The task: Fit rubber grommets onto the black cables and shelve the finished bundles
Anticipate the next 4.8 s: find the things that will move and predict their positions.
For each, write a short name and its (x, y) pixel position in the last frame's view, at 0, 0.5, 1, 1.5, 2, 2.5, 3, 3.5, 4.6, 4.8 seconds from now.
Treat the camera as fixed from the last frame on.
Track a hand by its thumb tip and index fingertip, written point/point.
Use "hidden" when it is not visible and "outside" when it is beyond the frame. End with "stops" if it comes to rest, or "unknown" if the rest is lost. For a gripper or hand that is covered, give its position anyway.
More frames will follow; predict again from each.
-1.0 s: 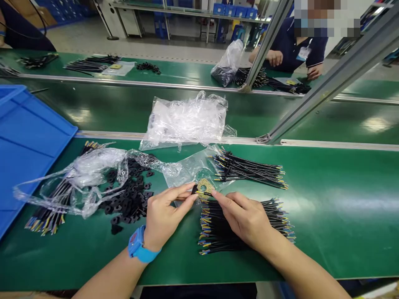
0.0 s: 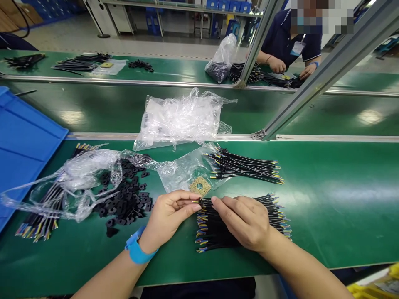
large clear plastic bag: (182, 120) (182, 120) (182, 120) (182, 120) (182, 120) (182, 120) (182, 120) (182, 120) (191, 122) (193, 123)
clear plastic wrap strip: (84, 172) (84, 172) (84, 172) (97, 171) (100, 169) (61, 180) (21, 185) (20, 117) (199, 104) hidden
black cable: (240, 212) (236, 218) (259, 174) (249, 171) hidden hidden hidden hidden hidden hidden
black rubber grommet: (201, 200) (208, 214) (235, 163) hidden hidden hidden hidden hidden hidden hidden
left hand: (200, 204)/(200, 196) (204, 217)/(211, 211) (177, 191)/(176, 171) (97, 162)/(94, 163) (95, 161)/(98, 150) (37, 173)/(50, 163) (35, 212)/(40, 211) (55, 116)/(91, 114) (203, 124)/(202, 120) (187, 120)/(180, 119)
right hand: (221, 209)/(210, 199) (211, 215)/(212, 224) (239, 171)/(233, 162) (238, 178)/(235, 169) (165, 180)/(160, 174) (150, 160)/(145, 157) (83, 151)/(91, 152) (61, 132)/(70, 117) (195, 99)/(194, 103) (192, 111)/(193, 110)

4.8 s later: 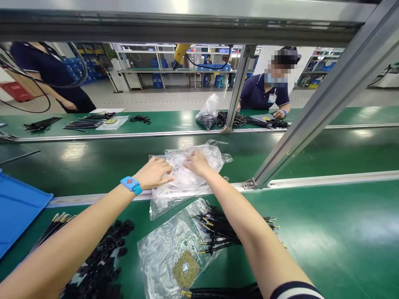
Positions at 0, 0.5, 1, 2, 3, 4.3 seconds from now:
large clear plastic bag: (186, 173) (182, 172) (182, 166) (169, 168) (184, 160) (193, 150)
left hand: (176, 178)/(170, 176) (175, 167)/(169, 170) (172, 166)/(166, 169) (174, 164)/(173, 153) (182, 164)/(180, 160) (182, 159)/(181, 163)
right hand: (184, 165)/(185, 162) (177, 176)/(172, 176) (164, 168)/(163, 164) (167, 167)/(170, 164) unknown

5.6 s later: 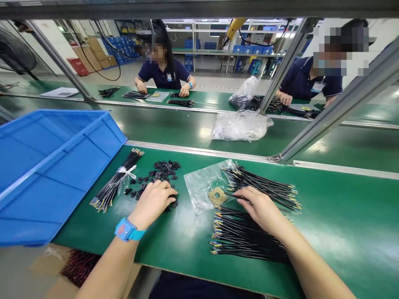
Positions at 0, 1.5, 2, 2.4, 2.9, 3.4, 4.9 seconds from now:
black cable: (262, 208) (245, 203) (247, 205) (248, 208) (244, 215) (265, 187) hidden
black rubber grommet: hidden (209, 187) (211, 195) (218, 203) (223, 211) (248, 184) hidden
left hand: (172, 196)/(174, 195) (211, 186)/(210, 185) (213, 197)/(213, 194) (219, 206)/(220, 201) (223, 213)/(225, 209) (172, 173)/(171, 169) (205, 191)/(201, 186)
right hand: (239, 199)/(232, 197) (240, 203)/(227, 191) (243, 203)/(230, 196) (235, 208)/(228, 202) (227, 209)/(223, 214) (252, 187)/(248, 182) (237, 200)/(232, 199)

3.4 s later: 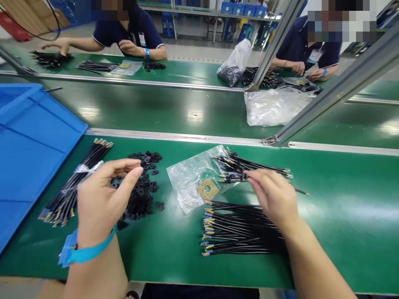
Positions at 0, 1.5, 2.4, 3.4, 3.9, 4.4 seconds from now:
black cable: hidden (256, 198) (242, 208) (235, 219) (253, 192) (235, 212)
black rubber grommet: hidden (189, 185) (198, 195) (211, 214) (227, 190) (213, 208)
left hand: (145, 172)/(144, 166) (192, 190)/(188, 183) (202, 201)/(196, 194) (213, 220)/(212, 212) (177, 186)/(177, 180) (210, 212)/(210, 207)
right hand: (249, 180)/(244, 174) (231, 193)/(225, 191) (230, 205)/(219, 199) (215, 215)/(212, 215) (239, 190)/(236, 188) (217, 210)/(214, 207)

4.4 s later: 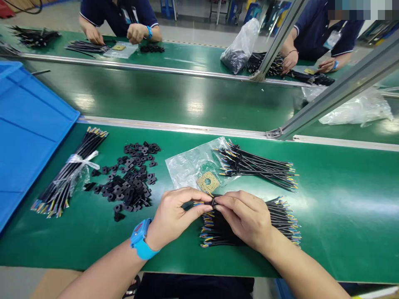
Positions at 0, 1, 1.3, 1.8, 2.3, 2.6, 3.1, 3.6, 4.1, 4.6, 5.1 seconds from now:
black cable: hidden (253, 201) (249, 194) (254, 196) (254, 198) (246, 202) (251, 206) (243, 210) (237, 218) (235, 220) (266, 190)
black rubber grommet: hidden hidden (158, 165) (173, 172) (192, 184) (196, 189) (197, 192) (205, 204) (203, 215) (209, 217) (240, 180)
left hand: (210, 206)/(211, 202) (158, 172)/(157, 167) (159, 170)/(158, 162) (178, 177)/(176, 165) (195, 188)/(194, 176) (199, 195)/(198, 184) (202, 198)/(200, 187) (211, 213)/(208, 199) (211, 224)/(214, 211) (213, 227)/(214, 215) (171, 181)/(170, 163)
right hand: (218, 204)/(215, 201) (231, 193)/(229, 193) (228, 187)/(222, 185) (230, 189)/(226, 190) (233, 192)/(223, 185) (235, 197)/(224, 193) (238, 214)/(224, 201) (228, 210)/(222, 206) (216, 217)/(212, 222) (213, 216)/(212, 226) (244, 185)/(239, 184)

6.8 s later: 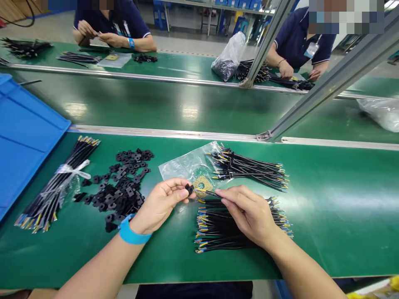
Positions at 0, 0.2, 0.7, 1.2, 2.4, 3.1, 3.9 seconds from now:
black cable: (240, 202) (239, 203) (238, 209) (234, 216) hidden hidden hidden
black rubber grommet: (190, 189) (192, 192) (198, 200) (207, 213) hidden hidden hidden
black cable: hidden hidden hidden hidden (241, 205) (249, 198) (236, 202)
black rubber grommet: hidden hidden hidden hidden hidden (158, 173) (191, 189)
left hand: (191, 188)/(189, 184) (194, 194)/(192, 189) (201, 205)/(199, 197) (206, 215)/(208, 210) (153, 174)/(152, 176) (158, 176)/(160, 170) (190, 191)/(193, 185)
right hand: (227, 197)/(216, 191) (224, 201)/(213, 195) (222, 210)/(213, 202) (212, 214)/(208, 213) (222, 204)/(221, 203) (224, 193)/(218, 193) (224, 199)/(210, 190)

